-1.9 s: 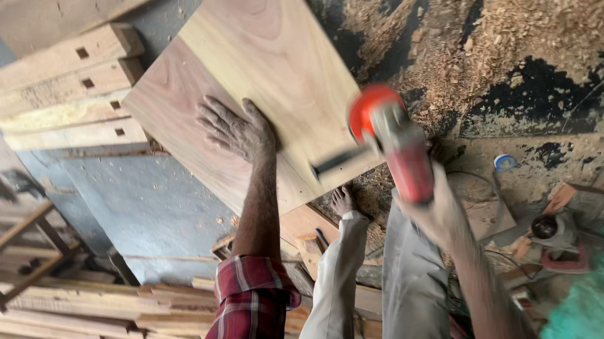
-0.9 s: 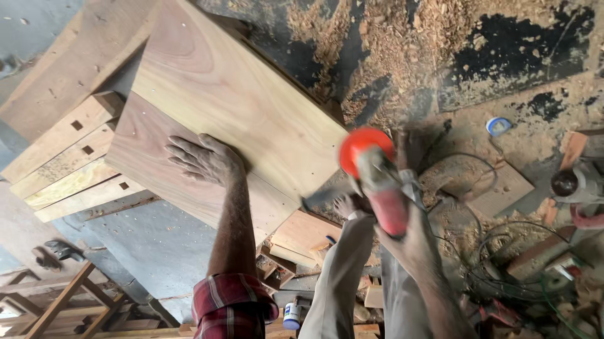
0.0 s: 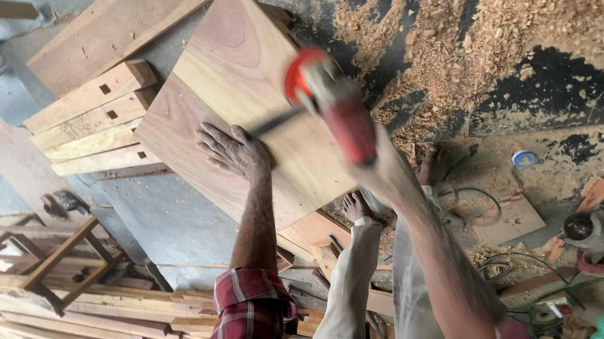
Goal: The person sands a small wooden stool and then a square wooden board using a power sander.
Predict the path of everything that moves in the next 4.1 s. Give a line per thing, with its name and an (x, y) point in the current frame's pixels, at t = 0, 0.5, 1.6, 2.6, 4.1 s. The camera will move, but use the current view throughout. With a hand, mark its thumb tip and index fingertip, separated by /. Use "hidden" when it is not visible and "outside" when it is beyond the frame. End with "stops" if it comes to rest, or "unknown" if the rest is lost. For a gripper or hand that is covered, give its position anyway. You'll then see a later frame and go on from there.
red power sander with orange disc: (335, 104) (421, 175) (361, 97) (265, 72) (334, 124)
left hand: (232, 126)/(202, 124) (236, 124)/(206, 123) (238, 126)/(206, 124) (246, 134)/(218, 114) (242, 131)/(210, 118)
right hand: (346, 164)/(364, 124) (428, 220)/(426, 193) (375, 154)/(379, 125) (286, 137)/(314, 96) (338, 186)/(364, 143)

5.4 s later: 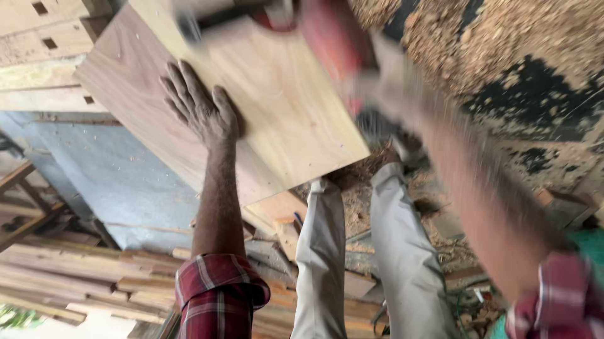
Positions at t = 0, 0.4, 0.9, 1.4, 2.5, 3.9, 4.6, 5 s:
red power sander with orange disc: (328, 24) (414, 207) (493, 211) (425, 188) (309, 124) (304, 118) (347, 233) (434, 209)
small wooden stool with square board top: (226, 80) (226, 83) (220, 99) (205, 133) (207, 112) (192, 111) (192, 116) (208, 128)
left hand: (216, 86)/(182, 63) (242, 63)/(210, 24) (352, 114)/(338, 114) (319, 203)/(321, 181) (206, 152)/(169, 140) (199, 145)/(156, 139) (238, 116)/(187, 90) unknown
right hand: (331, 88)/(367, 19) (404, 262)/(421, 231) (456, 255)/(477, 238) (421, 240)/(424, 215) (300, 177)/(322, 146) (297, 173)/(315, 145) (333, 268)/(351, 245) (398, 241)/(422, 225)

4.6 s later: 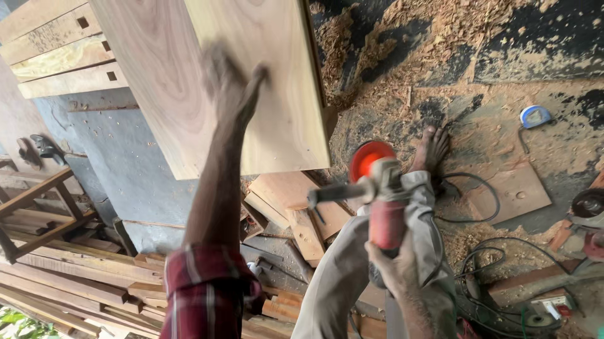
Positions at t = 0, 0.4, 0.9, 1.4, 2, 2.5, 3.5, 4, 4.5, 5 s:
red power sander with orange disc: (386, 205) (501, 164) (563, 171) (567, 151) (535, 134) (446, 49) (444, 15) outside outside (440, 101)
small wooden stool with square board top: (215, 68) (231, 78) (253, 92) (295, 82) (302, 12) outside outside outside outside outside
right hand: (369, 245)/(391, 220) (454, 206)/(483, 187) (504, 209)/(527, 191) (506, 195)/(527, 181) (487, 191)/(511, 165) (431, 113)/(455, 78) (433, 89)/(453, 53) (449, 28)/(441, 33) outside (414, 166)/(450, 133)

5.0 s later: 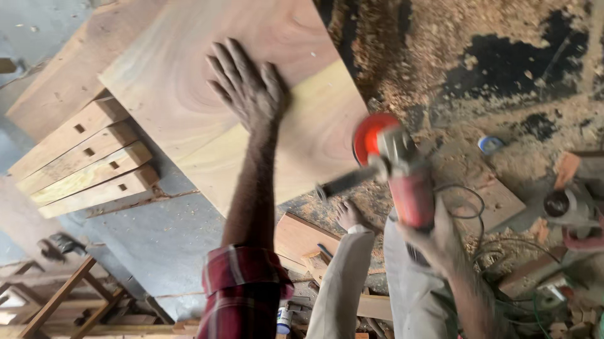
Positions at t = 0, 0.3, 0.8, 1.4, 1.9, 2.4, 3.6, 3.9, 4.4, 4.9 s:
red power sander with orange disc: (404, 171) (432, 196) (367, 70) (441, 207) (362, 58) (428, 197) (328, 28) (392, 172) (340, 48) (397, 175)
small wooden stool with square board top: (241, 94) (249, 93) (249, 99) (249, 94) (242, 107) (243, 104) (238, 105) (240, 105) (240, 101) (235, 97)
left hand: (267, 62)/(230, 39) (254, 89)/(215, 66) (251, 92)/(218, 69) (237, 77)/(197, 66) (231, 83)/(191, 73) (241, 86)/(200, 75) (240, 85)/(199, 74) (237, 77)/(196, 67) stops
right hand: (399, 224)/(418, 192) (414, 246)/(435, 218) (362, 119)/(391, 68) (423, 258)/(447, 228) (377, 123)/(376, 99) (435, 233)/(428, 208) (323, 71)/(351, 13) (385, 218)/(417, 182) (337, 91)/(362, 39) (398, 225)/(422, 185)

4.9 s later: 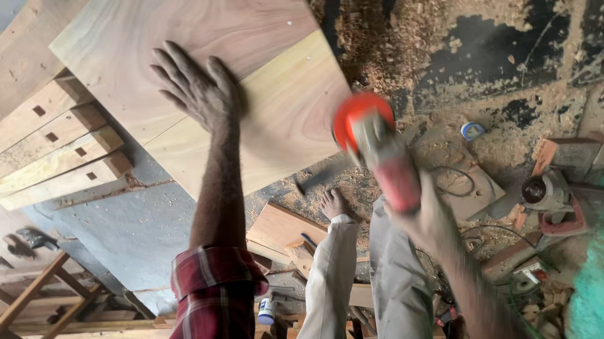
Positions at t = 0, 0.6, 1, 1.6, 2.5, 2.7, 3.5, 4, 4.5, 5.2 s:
red power sander with orange disc: (383, 155) (383, 144) (346, 26) (358, 42) (371, 46) outside (353, 35) (377, 80) (382, 116) (389, 94)
small wooden stool with square board top: (212, 77) (209, 79) (217, 80) (215, 77) (220, 68) (219, 67) (213, 69) (223, 70) (212, 64) (209, 39)
left hand: (209, 53)/(164, 41) (209, 55)/(163, 42) (207, 56)/(161, 43) (203, 50)/(156, 37) (209, 51)/(164, 37) (210, 54)/(166, 41) (204, 45)/(159, 33) (208, 43)/(161, 30) (204, 40)/(155, 26) (208, 34)/(158, 19)
right hand: (385, 206)/(409, 164) (377, 198)/(400, 164) (350, 95)/(371, 56) (375, 106)/(374, 85) (389, 88)/(381, 84) (355, 9)/(347, 17) (364, 96)/(366, 77) (381, 144)/(399, 106) (376, 169)/(401, 140) (406, 129)/(394, 125)

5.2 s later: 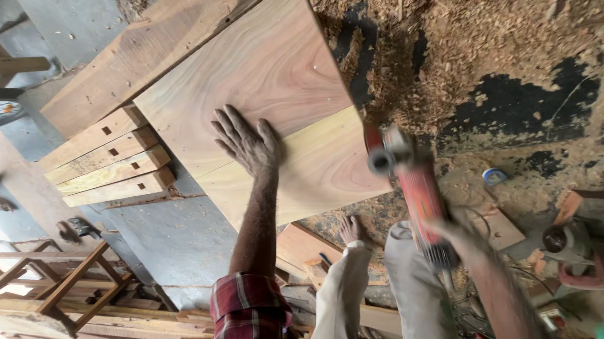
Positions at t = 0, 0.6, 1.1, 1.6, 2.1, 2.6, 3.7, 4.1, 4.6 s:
red power sander with orange disc: (412, 179) (346, 46) (446, 241) (522, 253) (498, 223) (375, 177) (308, 149) (199, 108) (387, 190)
small wooden stool with square board top: (262, 121) (264, 132) (272, 140) (274, 146) (230, 178) (217, 179) (230, 184) (234, 187) (228, 188)
left hand: (262, 118)/(225, 106) (260, 121)/(223, 110) (291, 109)/(255, 92) (390, 200)/(382, 193) (300, 264)/(298, 256) (208, 166)/(178, 172) (227, 175)/(197, 178) (230, 177)/(200, 180) (222, 176)/(193, 180)
right hand: (422, 219)/(415, 203) (355, 90)/(358, 64) (433, 287)/(450, 254) (497, 293)/(511, 274) (491, 273)/(500, 250) (391, 230)/(395, 193) (323, 197)/(332, 152) (226, 144)/(231, 107) (401, 241)/(413, 193)

